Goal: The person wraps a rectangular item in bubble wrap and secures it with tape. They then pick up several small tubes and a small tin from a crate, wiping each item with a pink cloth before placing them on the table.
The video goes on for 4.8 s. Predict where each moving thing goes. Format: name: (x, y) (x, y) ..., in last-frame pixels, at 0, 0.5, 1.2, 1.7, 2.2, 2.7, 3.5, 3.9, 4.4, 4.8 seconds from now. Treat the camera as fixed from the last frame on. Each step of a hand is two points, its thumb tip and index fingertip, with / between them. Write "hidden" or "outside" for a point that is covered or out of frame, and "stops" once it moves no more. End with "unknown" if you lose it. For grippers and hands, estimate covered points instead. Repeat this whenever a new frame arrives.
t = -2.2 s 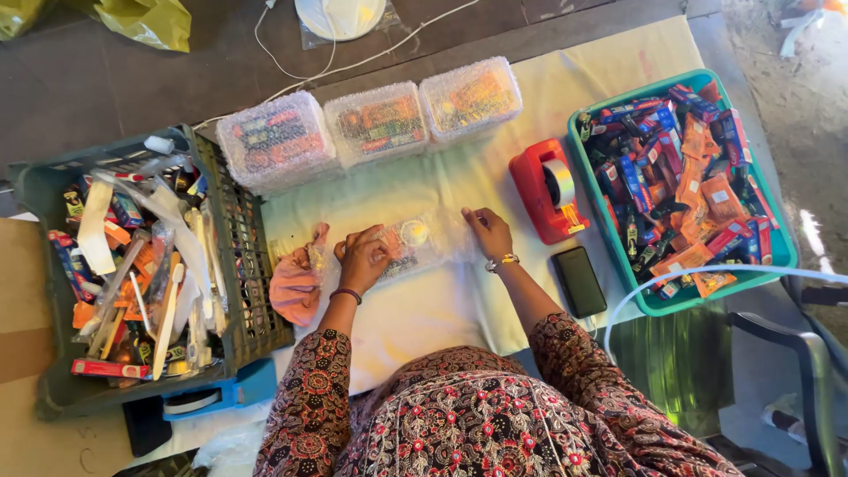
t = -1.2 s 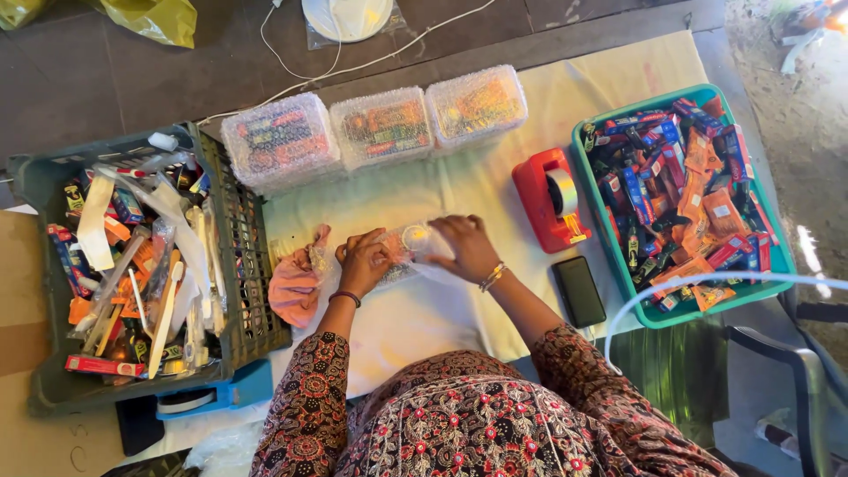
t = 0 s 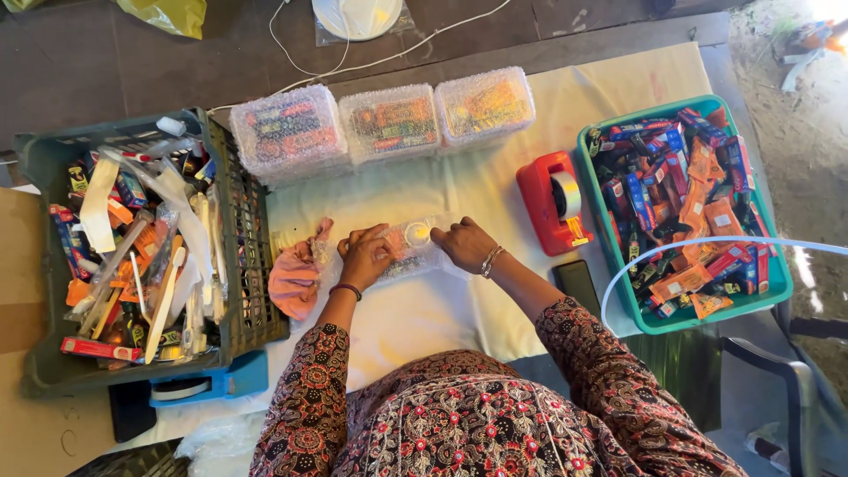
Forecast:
left hand: (391, 260)/(389, 257) (392, 257)/(386, 240) (396, 262)/(400, 253) (416, 280)/(402, 248) (418, 276)/(403, 245) (415, 276)/(404, 248) (403, 271)/(402, 247) (396, 263)/(396, 246) (396, 265)/(390, 249) (393, 267)/(401, 250)
right hand: (440, 243)/(442, 241) (436, 235)/(451, 234) (438, 234)/(455, 230) (465, 232)/(470, 223) (583, 219)/(588, 216) (593, 216)/(591, 219) (582, 244)/(581, 240) (418, 304)/(416, 252) (447, 250)/(430, 233) (449, 237)/(453, 191)

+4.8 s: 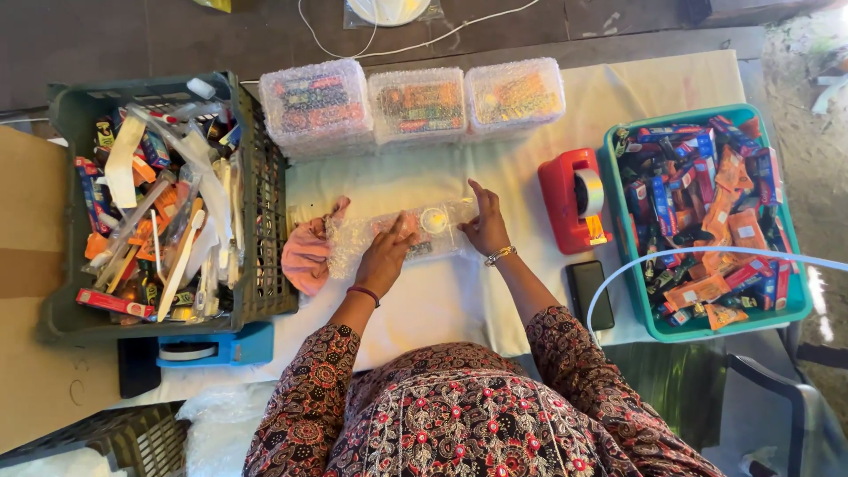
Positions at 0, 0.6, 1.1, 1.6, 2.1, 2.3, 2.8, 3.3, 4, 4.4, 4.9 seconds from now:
left hand: (403, 251)/(413, 235) (400, 253)/(411, 234) (403, 249)/(410, 230) (404, 249)/(407, 225) (403, 249)/(407, 226) (405, 249)/(408, 226) (405, 250)/(407, 225) (405, 250)/(402, 218) (426, 257)/(418, 208) (451, 276)/(469, 222) (468, 227)/(476, 210)
right hand: (462, 226)/(471, 181) (377, 262)/(373, 243) (416, 230)/(412, 228) (419, 232)/(417, 227) (417, 235)/(417, 231) (417, 236)/(417, 231) (414, 235)/(417, 231) (411, 229)/(426, 231) (466, 305)/(456, 250) (476, 264)/(475, 258) (499, 230)/(502, 230)

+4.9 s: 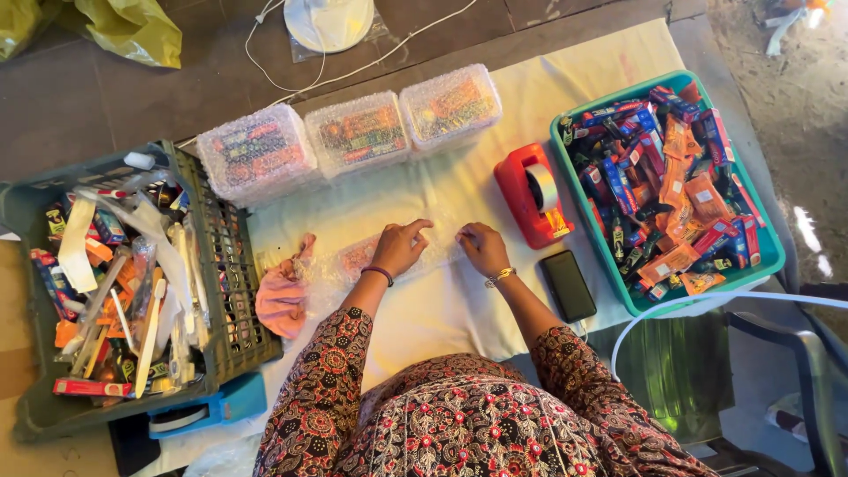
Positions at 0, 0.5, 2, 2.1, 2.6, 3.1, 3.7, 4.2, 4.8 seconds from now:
clear rectangular box in bubble wrap: (382, 256) (380, 253) (379, 252) (378, 250) (379, 249) (377, 254) (387, 276) (390, 281) (392, 273)
left hand: (427, 242)/(431, 224) (427, 239)/(423, 221) (447, 255)/(435, 228) (433, 241)/(433, 220) (423, 230)/(429, 224) (375, 231)/(356, 211) (387, 249)/(395, 220) (385, 255)/(391, 237) (411, 283)/(397, 236)
right hand: (458, 239)/(461, 238) (437, 237)/(448, 232) (452, 240)/(446, 246) (447, 239)/(443, 237) (427, 252)/(452, 220) (409, 240)/(420, 231) (409, 235)/(402, 227) (404, 279)/(402, 244) (551, 215)/(559, 205)

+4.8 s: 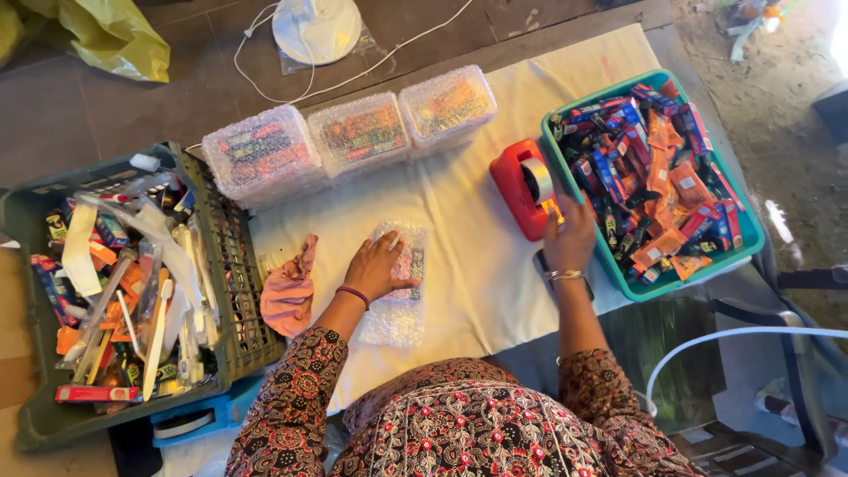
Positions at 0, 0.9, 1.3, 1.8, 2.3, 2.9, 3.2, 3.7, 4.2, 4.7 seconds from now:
left hand: (416, 285)/(400, 239) (415, 287)/(401, 238) (417, 287)/(402, 235) (420, 281)/(402, 236) (417, 287)/(399, 241) (416, 290)/(400, 243) (415, 286)/(399, 241) (395, 268)/(390, 248) (379, 237)/(366, 232) (405, 241)/(406, 216)
right hand: (550, 213)/(557, 203) (565, 213)/(567, 209) (561, 222)/(579, 213) (516, 243)/(516, 239) (414, 241)/(425, 214) (409, 238)/(425, 219) (409, 239)/(431, 222) (419, 226)/(425, 213) (430, 250)/(442, 238) (457, 284)/(452, 272)

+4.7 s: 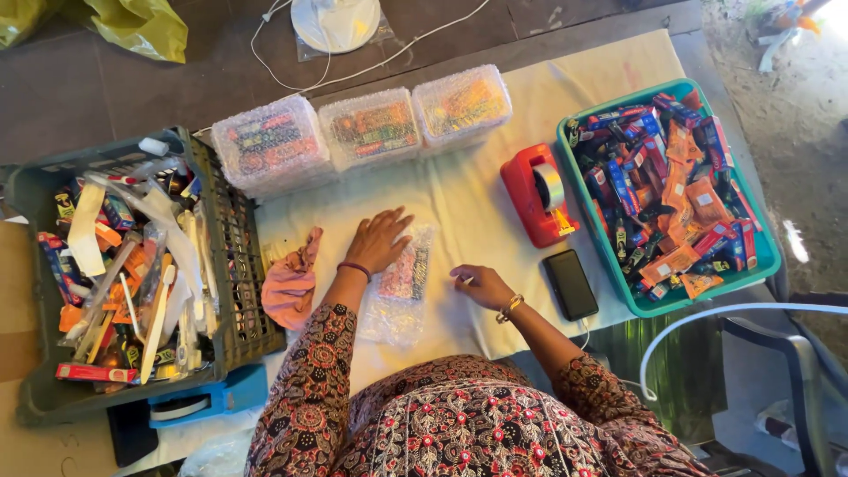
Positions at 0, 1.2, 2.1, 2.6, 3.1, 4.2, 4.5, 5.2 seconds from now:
clear rectangular box in bubble wrap: (401, 274) (397, 284) (407, 298) (407, 297) (404, 291) stops
left hand: (407, 239)/(409, 215) (322, 235)/(306, 224) (389, 255)/(371, 232) (387, 257)/(388, 232) (377, 242)/(341, 218) (399, 242)/(387, 216) (392, 221)/(374, 212) (388, 230)/(390, 217)
right hand: (456, 286)/(452, 273) (419, 299)/(443, 264) (404, 256)/(421, 249) (399, 247)/(413, 211) (398, 231)/(404, 219) (398, 229)/(396, 215) (404, 235)/(405, 229) (400, 232)/(395, 231)

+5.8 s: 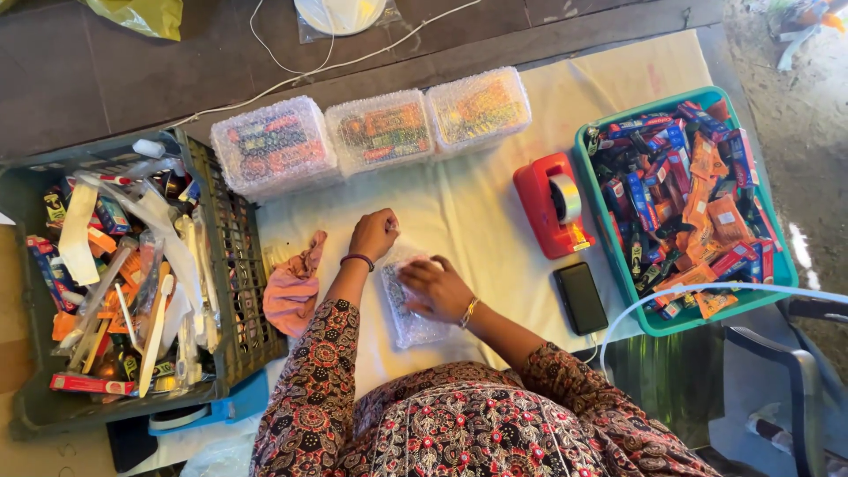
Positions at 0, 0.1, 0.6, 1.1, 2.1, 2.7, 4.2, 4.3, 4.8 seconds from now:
left hand: (397, 231)/(393, 225) (395, 230)/(395, 222) (397, 231)/(395, 227) (399, 266)/(400, 264) (401, 293)/(408, 273) (390, 295)/(408, 275) (389, 298)/(407, 273) stops
right hand: (403, 306)/(398, 275) (406, 309)/(399, 284) (407, 268)/(409, 263) (415, 255)/(412, 240) (418, 257)/(425, 237) (573, 227)/(580, 223) (421, 269)/(426, 237) (416, 264)/(425, 230) (414, 264)/(425, 238)

